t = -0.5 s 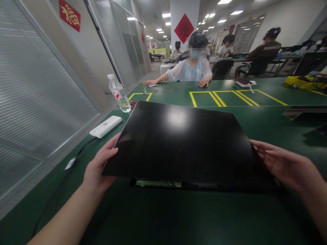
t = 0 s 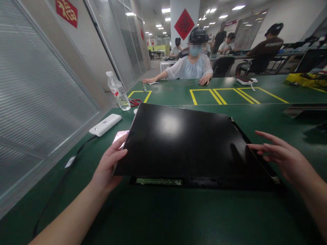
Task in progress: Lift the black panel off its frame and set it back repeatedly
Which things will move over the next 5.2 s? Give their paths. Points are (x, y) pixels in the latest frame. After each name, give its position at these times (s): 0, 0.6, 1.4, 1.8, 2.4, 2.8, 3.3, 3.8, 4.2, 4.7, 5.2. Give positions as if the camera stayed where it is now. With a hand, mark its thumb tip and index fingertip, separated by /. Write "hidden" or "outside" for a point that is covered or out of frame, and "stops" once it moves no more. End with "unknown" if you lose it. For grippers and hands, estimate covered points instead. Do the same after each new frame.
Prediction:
black flat panel: (186, 140) (193, 142) (194, 144) (196, 144) stops
left hand: (131, 148)/(134, 133) (139, 151)/(142, 137) (144, 152)/(146, 139) (146, 152)/(147, 138) stops
right hand: (259, 145)/(254, 134) (263, 142)/(258, 139) (259, 144)/(256, 139) (254, 145)/(253, 141) (251, 147)/(252, 145) (252, 148)/(251, 148) (252, 149)/(251, 150) (255, 149)/(253, 150) (254, 151)/(251, 150) (254, 154)/(249, 150) (259, 157)/(249, 150)

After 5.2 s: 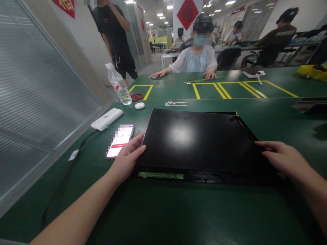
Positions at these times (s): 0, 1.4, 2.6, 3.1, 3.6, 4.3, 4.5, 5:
left hand: (149, 145)/(148, 133) (151, 150)/(151, 139) (150, 167)/(155, 157) (150, 167)/(156, 160) (149, 165)/(156, 163) (149, 164)/(156, 162) (150, 164)/(156, 162) (142, 146)/(145, 139)

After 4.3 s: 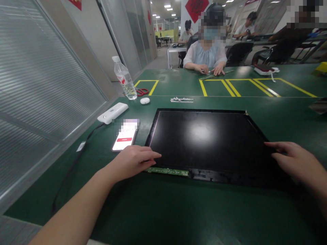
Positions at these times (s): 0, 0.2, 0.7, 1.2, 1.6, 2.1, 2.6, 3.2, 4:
left hand: (154, 159)/(160, 158) (154, 159)/(161, 158) (147, 141)/(150, 134) (150, 147)/(153, 140) (147, 147)/(154, 140) (147, 146)/(153, 138) (145, 144)/(153, 134) (147, 142)/(147, 131) (156, 150)/(156, 134)
right hand: (272, 152)/(264, 146) (272, 152)/(264, 146) (272, 152)/(264, 146) (272, 151)/(264, 145) (272, 151)/(265, 146) (272, 151)/(265, 146) (266, 149)/(262, 143) stops

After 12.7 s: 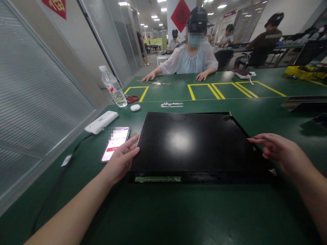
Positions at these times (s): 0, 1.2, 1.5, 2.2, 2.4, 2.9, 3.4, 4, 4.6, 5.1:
left hand: (142, 148)/(141, 134) (145, 149)/(145, 134) (144, 148)/(142, 134) (143, 148)/(142, 134) (143, 148)/(142, 135) (145, 149)/(143, 135) (144, 148)/(143, 134) (147, 154)/(145, 139) (147, 154)/(146, 142) (146, 152)/(148, 142)
right hand: (261, 136)/(257, 139) (247, 146)/(246, 144) (246, 146)/(246, 143) (246, 148)/(247, 144) (246, 148)/(248, 145) (248, 147)/(248, 145) (248, 147)/(247, 145) (248, 147)/(248, 145) (248, 147)/(248, 144) (254, 150)/(248, 143)

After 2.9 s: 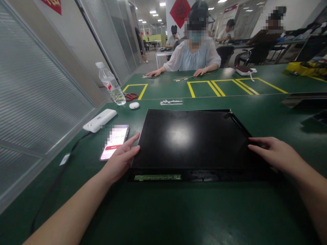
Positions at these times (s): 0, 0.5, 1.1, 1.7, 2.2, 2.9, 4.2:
left hand: (144, 148)/(143, 133) (143, 147)/(142, 133) (146, 152)/(144, 137) (147, 152)/(145, 141) (145, 151)/(147, 140) (145, 151)/(148, 140) (148, 169)/(153, 151)
right hand: (248, 145)/(248, 143) (248, 144)/(247, 142) (248, 144)/(248, 142) (249, 144)/(249, 142) (254, 148)/(248, 140) stops

